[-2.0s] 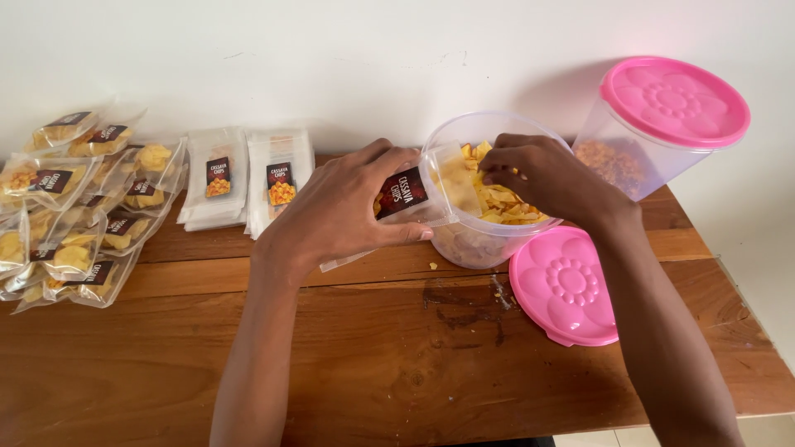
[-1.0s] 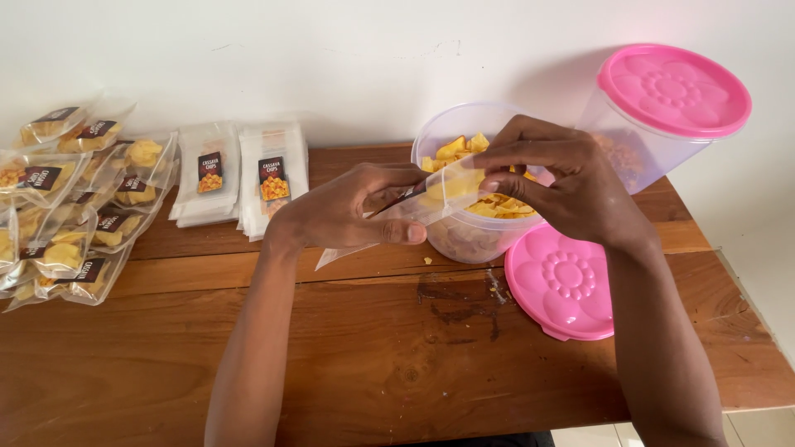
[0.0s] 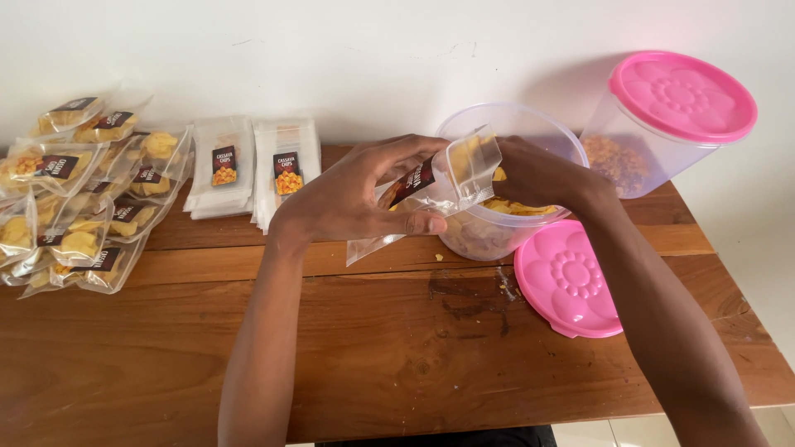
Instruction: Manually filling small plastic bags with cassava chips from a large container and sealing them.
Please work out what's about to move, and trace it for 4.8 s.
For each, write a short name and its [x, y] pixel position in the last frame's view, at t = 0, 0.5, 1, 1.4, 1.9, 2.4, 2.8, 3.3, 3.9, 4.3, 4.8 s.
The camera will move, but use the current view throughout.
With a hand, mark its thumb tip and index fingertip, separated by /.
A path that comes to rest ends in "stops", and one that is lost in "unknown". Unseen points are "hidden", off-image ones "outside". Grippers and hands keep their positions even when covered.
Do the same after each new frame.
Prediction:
clear plastic cassava chips bag: [425, 194] [421, 190] [432, 199] [454, 189] [462, 196] [464, 188] [469, 186] [470, 188] [461, 196] [460, 213] [446, 196]
small bunch of yellow cassava chips: hidden [514, 174] [540, 152] [524, 171] [529, 187] [518, 164] [512, 177] [469, 194] [432, 223] [434, 240] [414, 229]
thin yellow cassava chip: hidden hidden hidden hidden hidden hidden hidden [580, 134] [516, 156] [473, 203] hidden
left hand: [442, 231]/[455, 149] [438, 223]/[453, 160] [443, 236]/[457, 167] [477, 235]/[485, 154] [482, 242]/[490, 158] [485, 228]/[486, 140] [493, 225]/[482, 139] [485, 221]/[491, 168] [450, 193]/[501, 208] [466, 202]/[492, 248] [450, 204]/[493, 195]
right hand: [479, 194]/[469, 174] [518, 181]/[512, 176] [559, 170]/[546, 160] [544, 180]/[530, 176] [545, 198]/[539, 167] [531, 165]/[528, 145] [518, 163]/[519, 147] [578, 100]/[589, 103] [557, 150]/[543, 144] [537, 222]/[491, 206] [584, 165]/[520, 163]

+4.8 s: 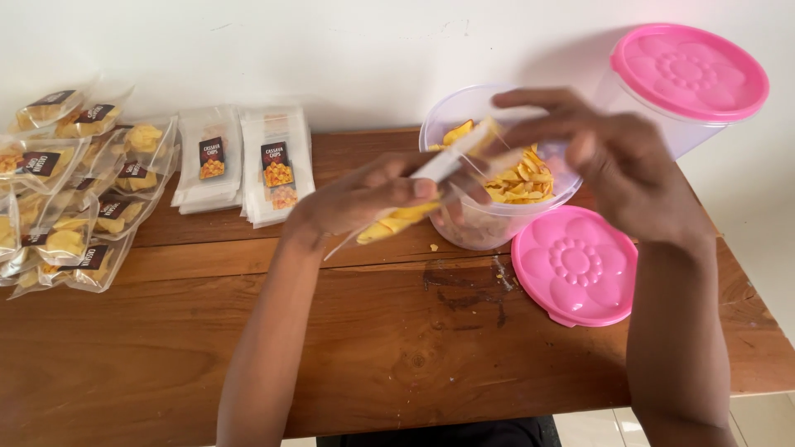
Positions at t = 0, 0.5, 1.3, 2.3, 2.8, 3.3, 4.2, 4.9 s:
clear plastic cassava chips bag: [429, 186] [413, 188] [421, 176] [431, 175] [439, 177] [437, 179] [432, 199] [426, 204]
long yellow cassava chip: hidden hidden [503, 125] [475, 158] [474, 164] [469, 172] [462, 192] [444, 201]
left hand: [431, 195]/[479, 183] [428, 219]/[450, 134] [448, 214]/[427, 149] [449, 219]/[429, 155] [457, 230]/[442, 164] [458, 234]/[448, 166] [451, 260]/[465, 174] [446, 247]/[467, 177]
right hand: [572, 150]/[506, 149] [506, 169]/[494, 171] [533, 119]/[524, 104] [509, 164]/[485, 152] [511, 157]/[499, 157] [535, 173]/[485, 170] [521, 232]/[510, 203] [509, 236]/[485, 186]

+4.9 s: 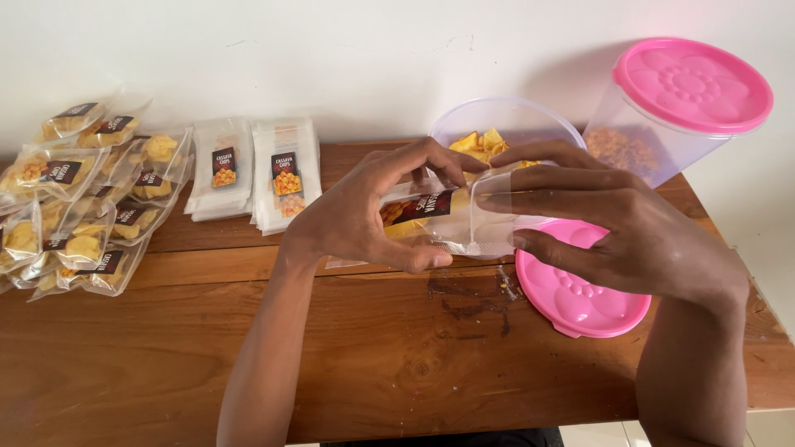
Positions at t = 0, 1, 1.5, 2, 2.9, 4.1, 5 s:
clear plastic cassava chips bag: [430, 214] [450, 172] [468, 122] [467, 135] [475, 131] [512, 124] [436, 192]
long yellow cassava chip: [447, 211] [495, 160] [505, 145] [462, 149] [474, 144] [481, 115] hidden
left hand: [448, 256]/[470, 188] [317, 128]/[454, 137] [445, 148]/[441, 117] [441, 152]/[440, 120] [447, 156]/[442, 138] [456, 155]/[460, 160] [388, 124]/[406, 152]
right hand: [510, 246]/[487, 197] [544, 152]/[543, 131] [549, 137]/[562, 115] [534, 178]/[505, 154] [539, 152]/[517, 145] [541, 155]/[531, 126] [479, 210]/[454, 204]

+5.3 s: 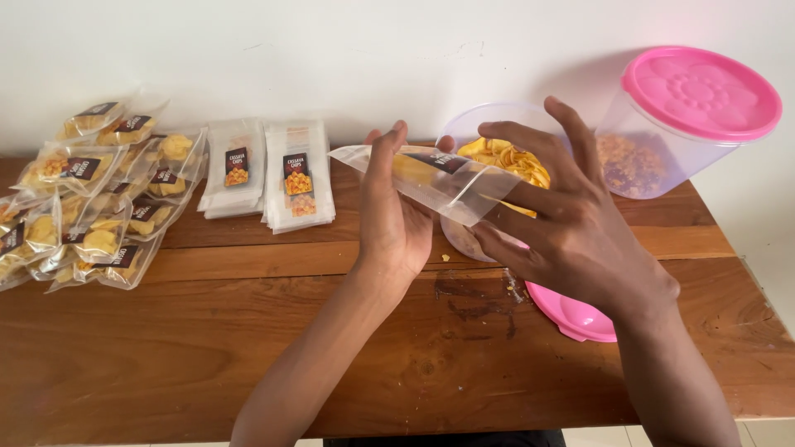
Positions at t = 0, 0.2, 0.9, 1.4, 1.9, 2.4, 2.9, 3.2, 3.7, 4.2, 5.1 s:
clear plastic cassava chips bag: [430, 178] [435, 173] [459, 200] [435, 205] [440, 210] [429, 200] [434, 206] [430, 208] [430, 221] [433, 223] [442, 233]
large oval cassava chip: hidden hidden hidden hidden hidden [516, 177] [518, 188] [520, 171] [511, 166] [488, 183] [438, 245]
left hand: [402, 123]/[388, 143] [400, 123]/[433, 142] [458, 252]/[489, 146] [461, 254]/[459, 168] [467, 268]/[460, 174] [459, 232]/[450, 211] [464, 243]/[471, 206] [455, 242]/[455, 228] [452, 223]/[464, 236] [438, 216]/[487, 223] [457, 223]/[518, 220]
right hand: [467, 209]/[446, 192] [468, 211]/[446, 180] [506, 201]/[493, 188] [519, 186]/[509, 178] [518, 175]/[510, 173] [534, 165]/[521, 157] [533, 175]/[531, 177] [544, 154]/[539, 151] [547, 148]/[546, 129] [516, 164]/[518, 151] [539, 203]/[472, 220]

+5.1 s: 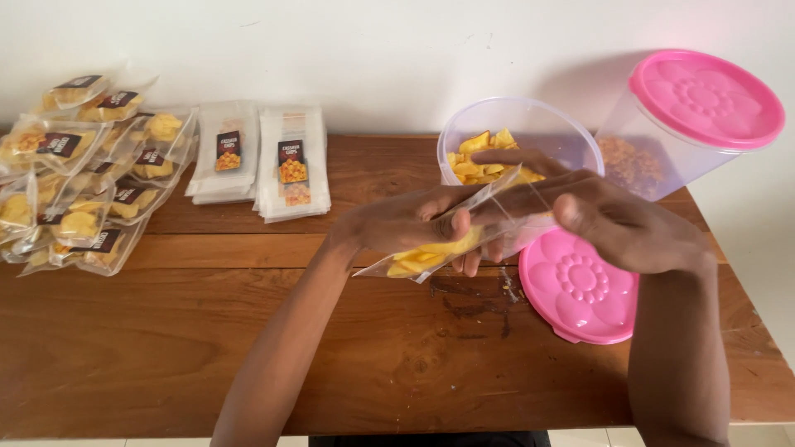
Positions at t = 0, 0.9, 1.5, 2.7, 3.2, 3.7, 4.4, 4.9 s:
clear plastic cassava chips bag: [450, 233] [446, 192] [450, 207] [435, 207] [431, 205] [440, 212] [446, 223] [450, 228]
curled yellow cassava chip: hidden hidden hidden hidden hidden [553, 117] [507, 185] [494, 200]
left hand: [468, 225]/[527, 223] [472, 226]/[468, 145] [447, 204]/[500, 187] [426, 283]/[485, 163] [424, 262]/[488, 169] [444, 227]/[495, 194] [464, 247]/[502, 218] [454, 227]/[501, 211]
right hand: [557, 208]/[480, 221] [525, 206]/[513, 204] [552, 123]/[559, 104] [540, 184]/[527, 172] [553, 168]/[538, 169] [573, 125]/[577, 111] [528, 198]/[530, 149] [542, 184]/[520, 172]

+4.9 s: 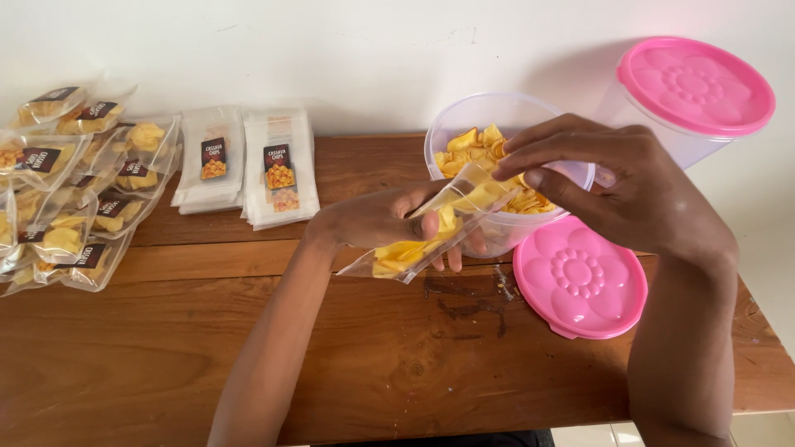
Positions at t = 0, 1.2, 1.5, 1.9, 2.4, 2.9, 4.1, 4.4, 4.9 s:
clear plastic cassava chips bag: [435, 228] [419, 216] [407, 189] [414, 190] [417, 191] [420, 200] [414, 232] [424, 225] [434, 229]
round yellow cassava chip: hidden hidden hidden hidden hidden [507, 183] [485, 179] [454, 201] [453, 211]
left hand: [436, 229]/[488, 208] [435, 230]/[472, 200] [444, 216]/[455, 170] [449, 215]/[461, 172] [455, 226]/[470, 172] [453, 230]/[473, 175] [422, 207]/[396, 220] [430, 207]/[481, 207] [440, 226]/[494, 207]
right hand: [526, 181]/[503, 169] [521, 183]/[500, 164] [492, 169]/[487, 161] [492, 194]/[487, 187] [505, 167]/[499, 166] [520, 170]/[513, 151] [508, 166]/[510, 148] [507, 173]/[491, 165] [480, 197]/[475, 183]

